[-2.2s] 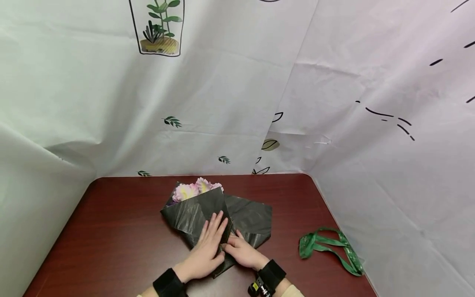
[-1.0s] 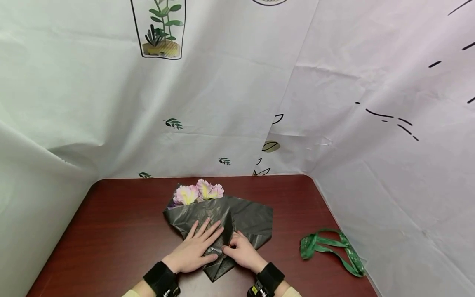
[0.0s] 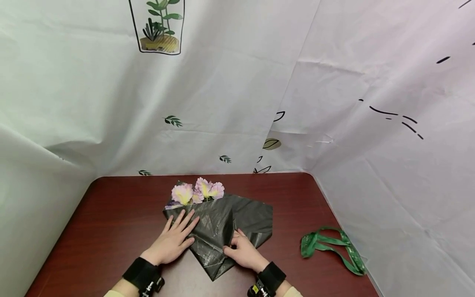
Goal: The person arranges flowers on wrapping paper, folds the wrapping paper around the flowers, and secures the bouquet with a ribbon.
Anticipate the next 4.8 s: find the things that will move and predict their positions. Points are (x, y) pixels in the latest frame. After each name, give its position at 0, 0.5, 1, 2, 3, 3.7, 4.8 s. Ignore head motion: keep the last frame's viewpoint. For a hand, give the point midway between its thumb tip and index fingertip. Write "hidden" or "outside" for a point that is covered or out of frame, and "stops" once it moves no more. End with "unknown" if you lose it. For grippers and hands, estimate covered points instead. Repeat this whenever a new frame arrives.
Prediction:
left hand: (196, 231) (213, 246) (218, 249) (222, 249) (224, 256) (205, 236) (224, 253)
right hand: (229, 255) (224, 254) (221, 241) (235, 232) (235, 231) (234, 232) (214, 273)

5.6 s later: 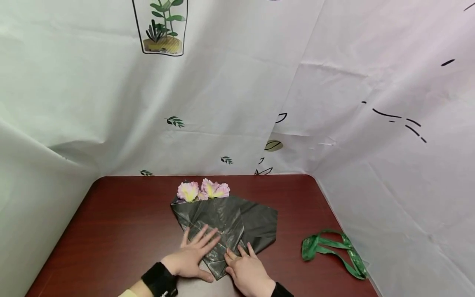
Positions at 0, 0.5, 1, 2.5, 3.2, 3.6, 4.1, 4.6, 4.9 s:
left hand: (218, 259) (187, 226) (184, 225) (213, 254) (188, 221) (223, 253) (224, 253) (224, 249) (225, 248)
right hand: (224, 270) (224, 268) (225, 268) (222, 267) (223, 267) (225, 264) (248, 237) (282, 235) (282, 235)

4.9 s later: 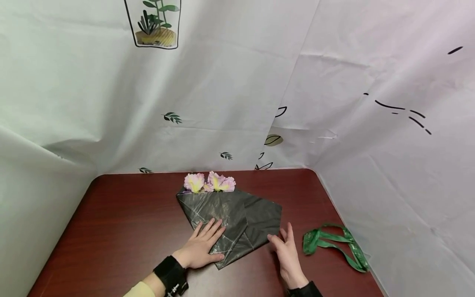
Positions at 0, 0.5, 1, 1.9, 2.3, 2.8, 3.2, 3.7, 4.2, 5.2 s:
black wrapping paper: (229, 219) (228, 219) (224, 217) (207, 216) (205, 217) stops
left hand: (226, 244) (226, 244) (226, 244) (224, 248) (220, 251) (192, 232) (198, 219) (215, 234) (218, 241) (220, 241)
right hand: (283, 231) (282, 227) (241, 227) (222, 248) (218, 254) (215, 256) (214, 255) (219, 254) (212, 239) (217, 200)

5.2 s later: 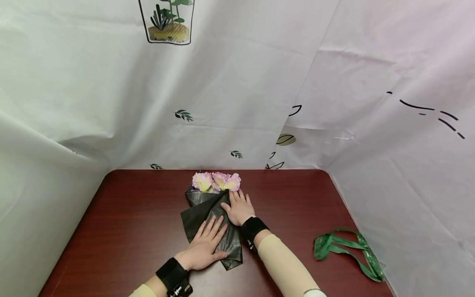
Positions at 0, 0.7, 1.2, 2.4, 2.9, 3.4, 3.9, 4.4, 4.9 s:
bunch of pink and yellow flowers: (216, 181) (216, 181) (216, 181) (216, 181) (216, 181) (216, 181) (232, 178) stops
left hand: (229, 242) (228, 242) (232, 244) (233, 250) (233, 249) (234, 250) (234, 246) (236, 263) (233, 270)
right hand: (226, 199) (230, 240) (225, 260) (232, 211) (233, 196) (236, 198) (238, 240) (238, 244) (242, 245)

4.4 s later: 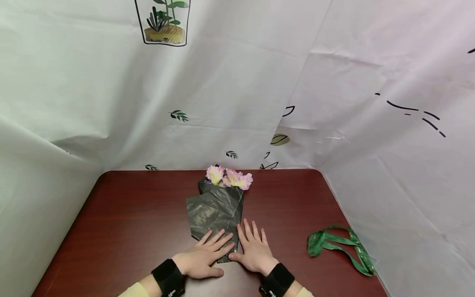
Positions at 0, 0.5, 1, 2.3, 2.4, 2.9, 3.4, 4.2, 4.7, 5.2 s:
black wrapping paper: (217, 214) (215, 216) (214, 217) (215, 207) (215, 205) (214, 208) (202, 207) (113, 224) (105, 225) (124, 224)
bunch of pink and yellow flowers: (229, 177) (229, 177) (229, 177) (232, 167) (233, 164) (237, 166) (226, 162) (139, 180) (132, 182) (149, 185)
left hand: (231, 261) (229, 269) (226, 267) (195, 216) (196, 216) (219, 232) (208, 233) (114, 249) (71, 247) (112, 243)
right hand: (234, 242) (238, 243) (239, 226) (225, 217) (224, 217) (222, 222) (226, 223) (237, 226) stops

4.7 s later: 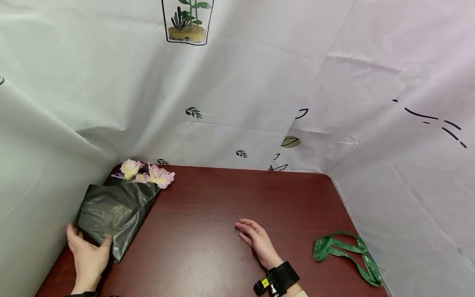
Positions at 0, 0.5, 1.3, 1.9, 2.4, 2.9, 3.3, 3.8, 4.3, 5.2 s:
black wrapping paper: (119, 214) (136, 214) (127, 212) (125, 213) (121, 213) stops
bunch of pink and yellow flowers: (145, 174) (162, 178) (148, 173) stops
left hand: (87, 231) (124, 231) (118, 229) (123, 225) (138, 219) (158, 223) (165, 226) (166, 228) (162, 229) (175, 219)
right hand: (242, 225) (242, 225) (243, 225) (243, 225) (263, 225) (341, 238) (334, 250) (325, 248) (322, 240) (308, 218)

